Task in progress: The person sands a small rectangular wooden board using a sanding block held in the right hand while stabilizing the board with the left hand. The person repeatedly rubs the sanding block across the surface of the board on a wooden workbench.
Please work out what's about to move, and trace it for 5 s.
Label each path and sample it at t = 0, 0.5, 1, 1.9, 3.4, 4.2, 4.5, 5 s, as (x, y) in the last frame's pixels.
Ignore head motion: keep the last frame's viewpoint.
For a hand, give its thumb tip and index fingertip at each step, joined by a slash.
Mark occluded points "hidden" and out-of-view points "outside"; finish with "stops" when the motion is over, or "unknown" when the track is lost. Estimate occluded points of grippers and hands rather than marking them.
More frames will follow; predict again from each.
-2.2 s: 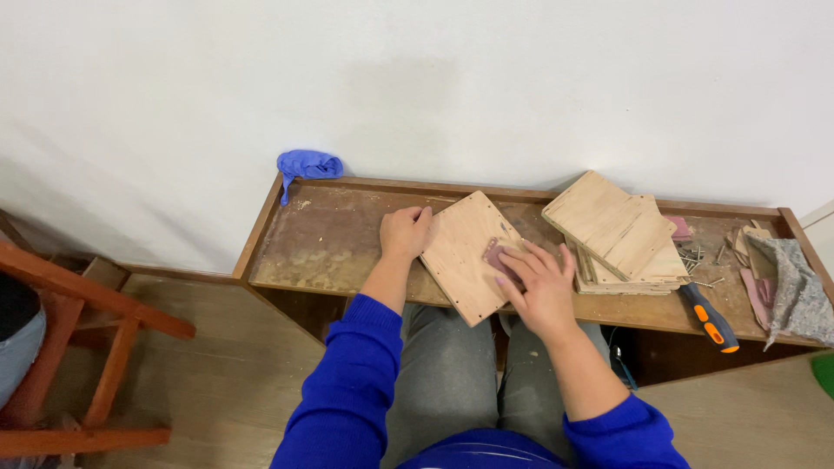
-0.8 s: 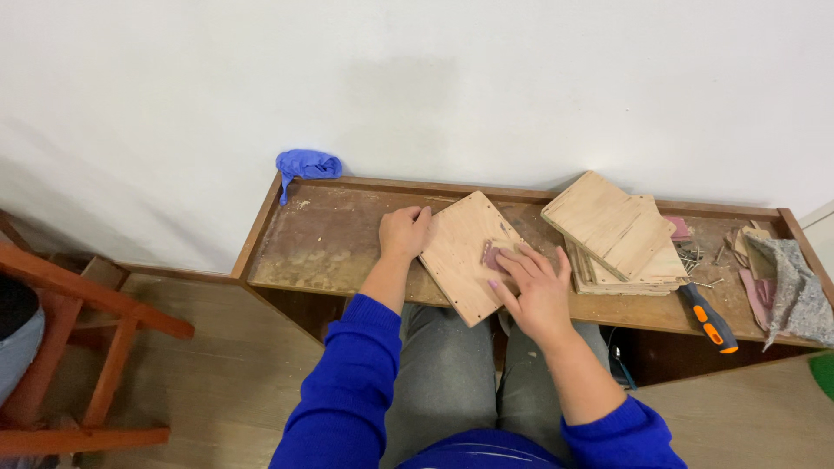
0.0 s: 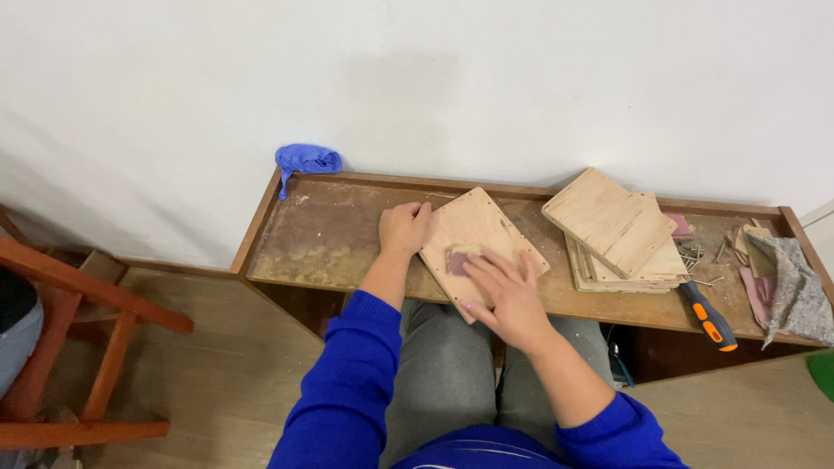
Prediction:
worn purple sandpaper pad: (464, 259) (468, 251) (475, 241) (476, 238) (478, 274) (480, 271) (486, 261) (482, 279)
right hand: (461, 306)/(462, 271) (465, 299)/(466, 264) (466, 292)/(471, 255) (471, 282)/(470, 257) (482, 284)/(485, 283) (488, 279)/(487, 277) (489, 273)/(489, 262) (492, 277)/(493, 281)

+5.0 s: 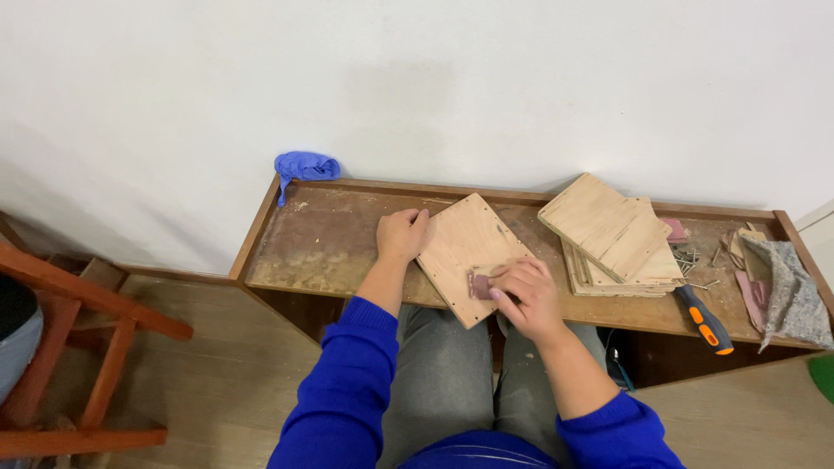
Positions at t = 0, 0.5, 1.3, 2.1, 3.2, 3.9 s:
worn purple sandpaper pad: (482, 284) (473, 288) (471, 288) (475, 290) (481, 286) (479, 258)
right hand: (492, 282)/(492, 286) (484, 301)/(484, 300) (485, 308)/(478, 300) (485, 301)/(485, 303) (491, 289)/(489, 290) (483, 284)/(482, 264)

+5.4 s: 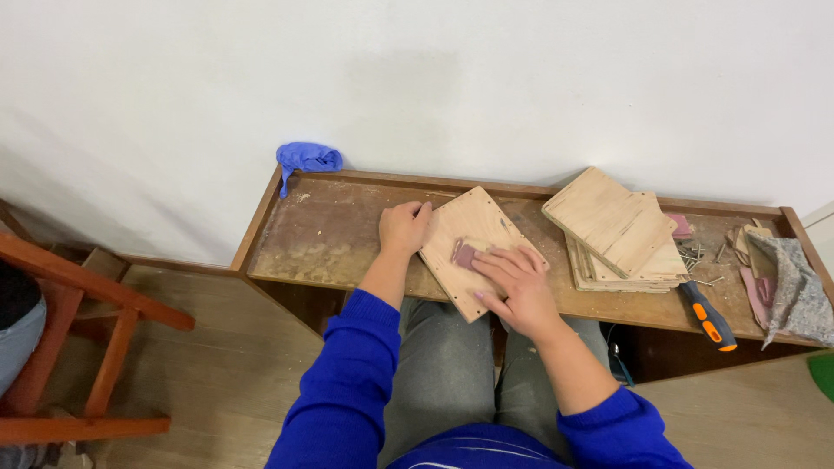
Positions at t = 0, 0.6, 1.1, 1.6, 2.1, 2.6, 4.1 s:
worn purple sandpaper pad: (469, 255) (488, 274) (481, 283) (472, 279) (475, 286) (475, 282) (480, 270)
right hand: (473, 296)/(471, 274) (491, 274)/(496, 275) (486, 290)/(491, 294) (468, 307)/(469, 271) (474, 302)/(476, 286) (481, 293)/(476, 283) (483, 286)/(478, 270)

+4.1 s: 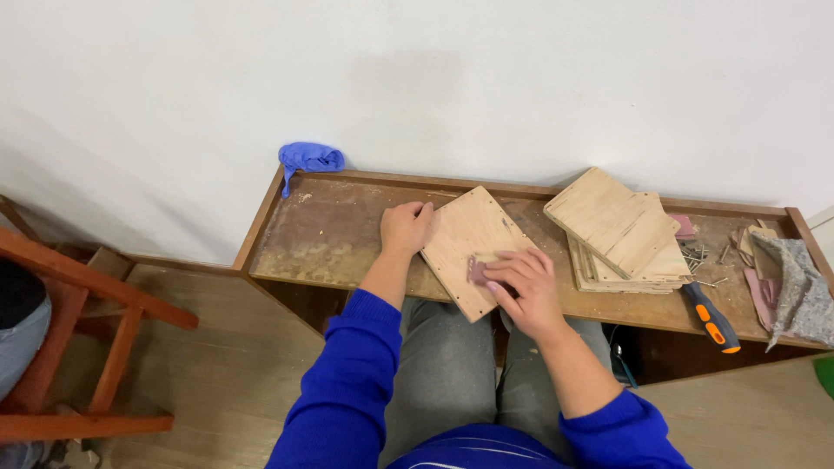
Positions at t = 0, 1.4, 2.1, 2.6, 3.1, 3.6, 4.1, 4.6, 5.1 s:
worn purple sandpaper pad: (482, 271) (487, 279) (476, 262) (485, 273) (479, 281) (471, 276) (472, 262) (477, 255) (483, 252)
right hand: (485, 288)/(480, 271) (493, 283)/(492, 280) (479, 295)/(477, 269) (489, 284)/(488, 274) (487, 291)/(487, 286) (478, 303)/(476, 286) (473, 304)/(472, 273) (475, 298)/(479, 265) (483, 288)/(485, 255)

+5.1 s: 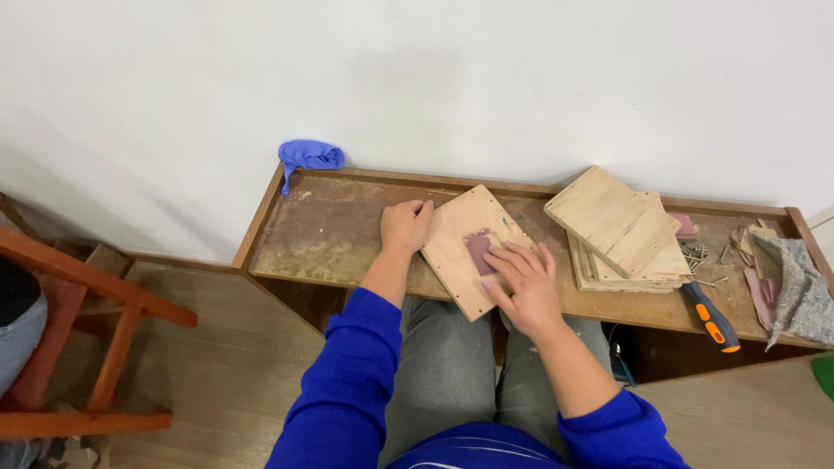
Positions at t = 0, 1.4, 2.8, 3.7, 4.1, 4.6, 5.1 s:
worn purple sandpaper pad: (482, 251) (490, 252) (497, 252) (496, 247) (487, 249) (501, 243) (472, 276)
right hand: (481, 287)/(484, 254) (490, 283)/(492, 256) (492, 283)/(497, 252) (494, 282)/(497, 252) (482, 292)/(489, 256) (496, 279)/(505, 246) (505, 275)/(515, 251)

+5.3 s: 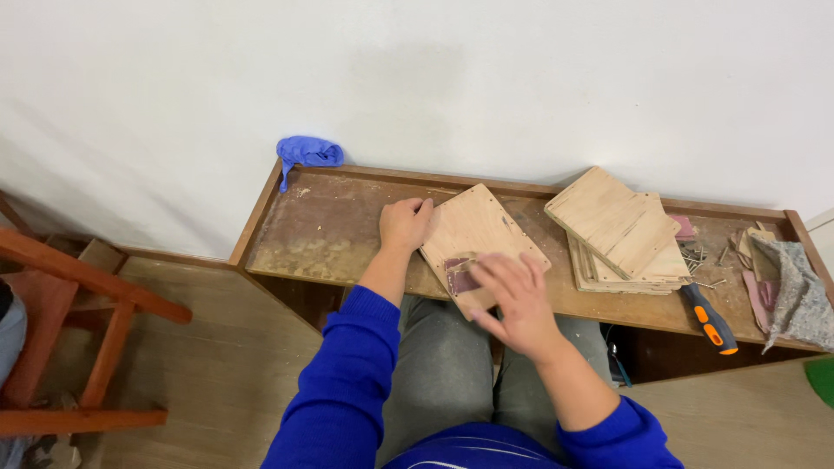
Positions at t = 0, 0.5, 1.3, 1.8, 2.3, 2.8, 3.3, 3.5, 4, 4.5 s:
worn purple sandpaper pad: (465, 274) (504, 254) (468, 275) (468, 275) (471, 272) (519, 245) (525, 244) (469, 268) (464, 269) (469, 273)
right hand: (472, 304)/(482, 258) (490, 284)/(492, 256) (457, 315)/(464, 272) (455, 316)/(465, 275) (462, 313)/(469, 267) (487, 284)/(503, 249) (489, 284)/(501, 249) (450, 322)/(454, 277) (447, 325)/(449, 281) (453, 319)/(453, 286)

